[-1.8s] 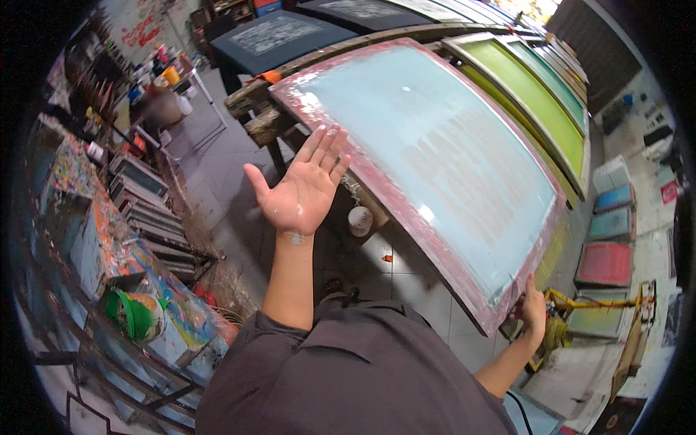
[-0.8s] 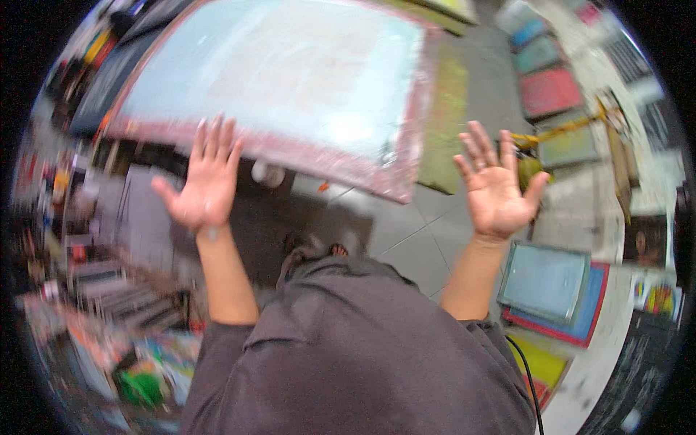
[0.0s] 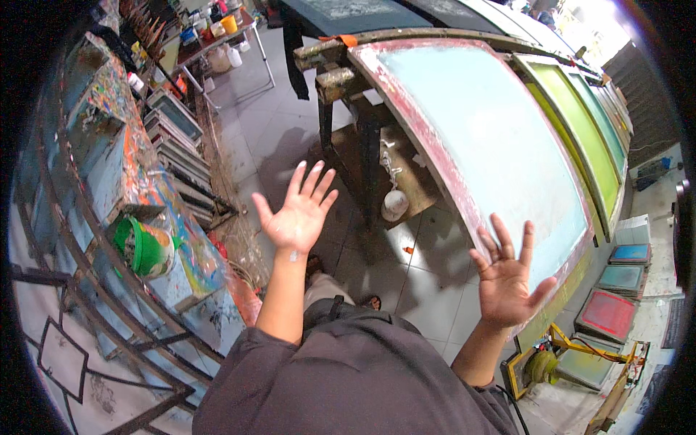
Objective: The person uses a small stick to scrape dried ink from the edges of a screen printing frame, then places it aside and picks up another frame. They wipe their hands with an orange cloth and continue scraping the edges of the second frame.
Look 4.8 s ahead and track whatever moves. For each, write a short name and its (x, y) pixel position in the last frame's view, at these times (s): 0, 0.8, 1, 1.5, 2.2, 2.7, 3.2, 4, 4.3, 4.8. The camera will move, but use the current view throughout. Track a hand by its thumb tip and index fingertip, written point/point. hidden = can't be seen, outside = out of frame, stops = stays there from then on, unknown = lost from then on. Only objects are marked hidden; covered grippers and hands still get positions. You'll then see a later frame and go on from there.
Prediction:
small orange cloth: (346, 40) (346, 40) (346, 40) (355, 45) (354, 47) (356, 34) (378, 29) (377, 30) (378, 47) (367, 26)
left hand: (250, 192)/(306, 160) (214, 93)/(235, 88) (269, 47)/(280, 43) (350, 51)/(354, 45) (352, 44)/(360, 38) (356, 33)/(360, 26) (371, 31)/(374, 28) (364, 37)/(371, 32) (345, 24)/(378, 26) outside/(378, 29)
right hand: (560, 281)/(527, 218) (401, 89)/(378, 71) (408, 71)/(385, 54) (411, 42)/(406, 39) (381, 27)/(400, 28) (375, 27)/(401, 17) (343, 14)/(384, 0) (383, 33)/(402, 44) (379, 44)/(386, 44) (362, 32)/(372, 26)

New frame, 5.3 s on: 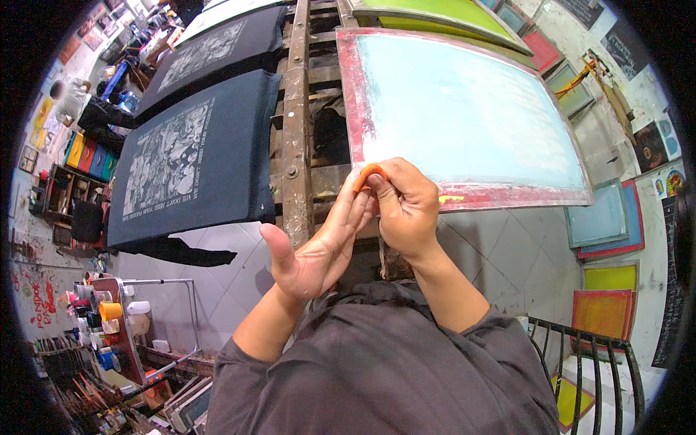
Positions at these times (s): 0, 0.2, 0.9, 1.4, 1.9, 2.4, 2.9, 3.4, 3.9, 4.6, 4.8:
small orange cloth: (370, 174) (379, 167) (375, 171) (380, 142) (296, 198) (318, 195) (325, 177) (279, 194) (280, 200) (283, 220) (317, 202)
left hand: (240, 231)/(363, 174) (250, 240)/(360, 164) (235, 220)/(351, 167) (203, 168)/(283, 113) (193, 174)/(291, 110) (191, 175)/(295, 108) (199, 162)/(254, 131) (198, 188)/(225, 168) (191, 195)/(214, 170) (183, 193)/(208, 165) (193, 164)/(231, 137)
right hand: (371, 175)/(368, 172) (379, 166)/(370, 170) (381, 176)/(362, 173) (383, 151)/(370, 138) (315, 221)/(295, 211) (330, 222)/(323, 212) (328, 189)/(313, 173) (288, 216)/(280, 204) (290, 227)/(280, 214) (297, 240)/(285, 227) (330, 209)/(316, 204)

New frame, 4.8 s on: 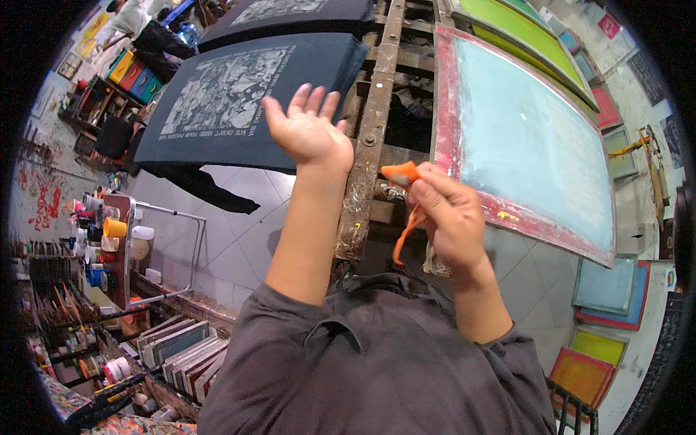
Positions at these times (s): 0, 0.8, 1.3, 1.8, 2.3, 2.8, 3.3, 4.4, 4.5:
small orange cloth: (401, 176) (422, 192) (415, 197) (430, 182) (362, 155) (352, 193) (397, 166) (400, 193) (411, 191)
left hand: (271, 97)/(315, 85) (410, 191)/(416, 181) (407, 188)/(413, 178) (313, 121)/(341, 113) (272, 134)/(300, 120) (274, 133)/(301, 119) (302, 126)/(333, 114) (276, 161)/(322, 94) (273, 155)/(328, 91)
right hand: (413, 186)/(398, 178) (425, 182)/(417, 171) (425, 185)/(420, 171) (421, 184)/(417, 169) (358, 160)/(368, 164) (349, 199)/(360, 196) (391, 134)/(393, 141) (395, 153)/(396, 153) (408, 153)/(407, 153)

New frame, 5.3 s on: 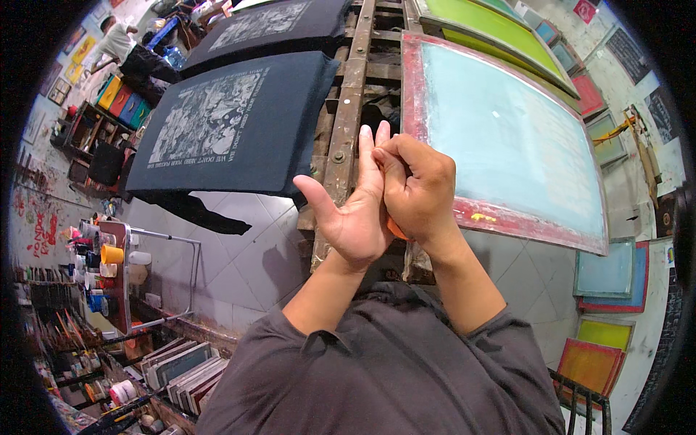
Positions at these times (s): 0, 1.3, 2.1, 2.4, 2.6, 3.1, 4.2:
small orange cloth: (395, 228) (428, 131) (377, 172) (344, 167) (370, 184) (383, 173) (367, 171)
left hand: (282, 182)/(375, 126) (370, 239)/(432, 160) (379, 186)/(383, 167) (351, 180)/(353, 164) (393, 203)/(392, 190) (399, 180)/(390, 185) (358, 157)/(348, 161)
right hand: (383, 151)/(387, 155) (478, 102)/(468, 110) (400, 186)/(390, 184) (454, 170)/(420, 138) (493, 168)/(426, 127) (513, 198)/(420, 120) (456, 244)/(375, 121)

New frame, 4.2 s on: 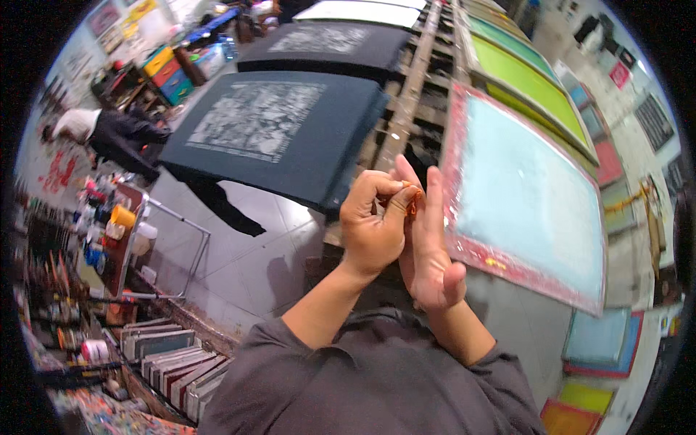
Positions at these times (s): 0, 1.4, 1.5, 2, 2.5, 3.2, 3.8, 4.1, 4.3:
small orange cloth: (414, 202) (359, 173) (352, 175) (390, 202) (331, 163) (364, 195) (335, 243) (305, 304) (314, 294)
left hand: (410, 188)/(400, 190) (344, 154)/(338, 160) (342, 149)/(333, 159) (384, 189)/(375, 194) (321, 160)/(324, 154) (238, 192)/(335, 142) (261, 194)/(330, 148) (255, 175)/(298, 144) (258, 175)/(300, 153)
right hand: (484, 271)/(431, 162) (494, 229)/(362, 143) (491, 242)/(358, 155) (506, 218)/(393, 141) (429, 200)/(422, 145) (384, 186)/(382, 179) (350, 252)/(339, 246) (329, 323)/(312, 318) (345, 290)/(331, 287)

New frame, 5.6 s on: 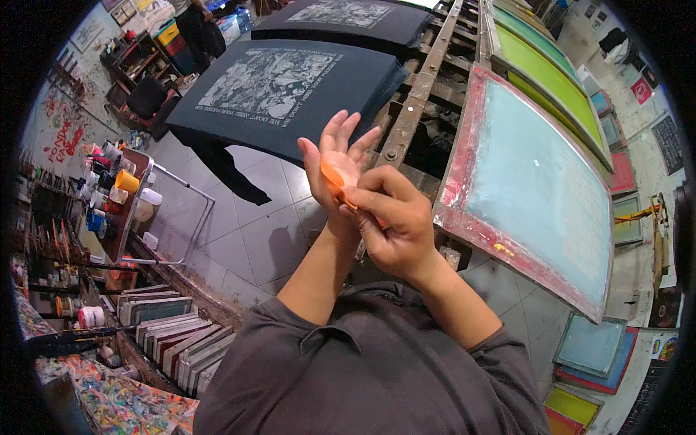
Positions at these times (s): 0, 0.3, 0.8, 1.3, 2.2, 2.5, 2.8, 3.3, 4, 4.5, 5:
small orange cloth: (336, 184) (354, 186) (437, 155) (415, 157) (430, 146) (439, 172) (415, 164) (360, 110) (376, 113) (389, 144) hidden
left hand: (294, 137)/(341, 113) (317, 145)/(336, 135) (278, 135)/(369, 103) (274, 174)/(371, 102) (376, 297)/(388, 137) (280, 201)/(369, 121) (291, 185)/(387, 130) (316, 294)/(347, 115) (283, 272)/(380, 122) (385, 255)/(390, 152) (370, 207)/(385, 202)
right hand: (350, 209)/(348, 195) (365, 218)/(357, 202) (437, 169)/(435, 158) (404, 170)/(414, 143) (431, 146)/(406, 165) (445, 152)/(422, 157) (400, 176)/(404, 171) (349, 129)/(342, 118) (387, 91)/(357, 122) (395, 128)/(378, 127) (385, 219)/(380, 195)

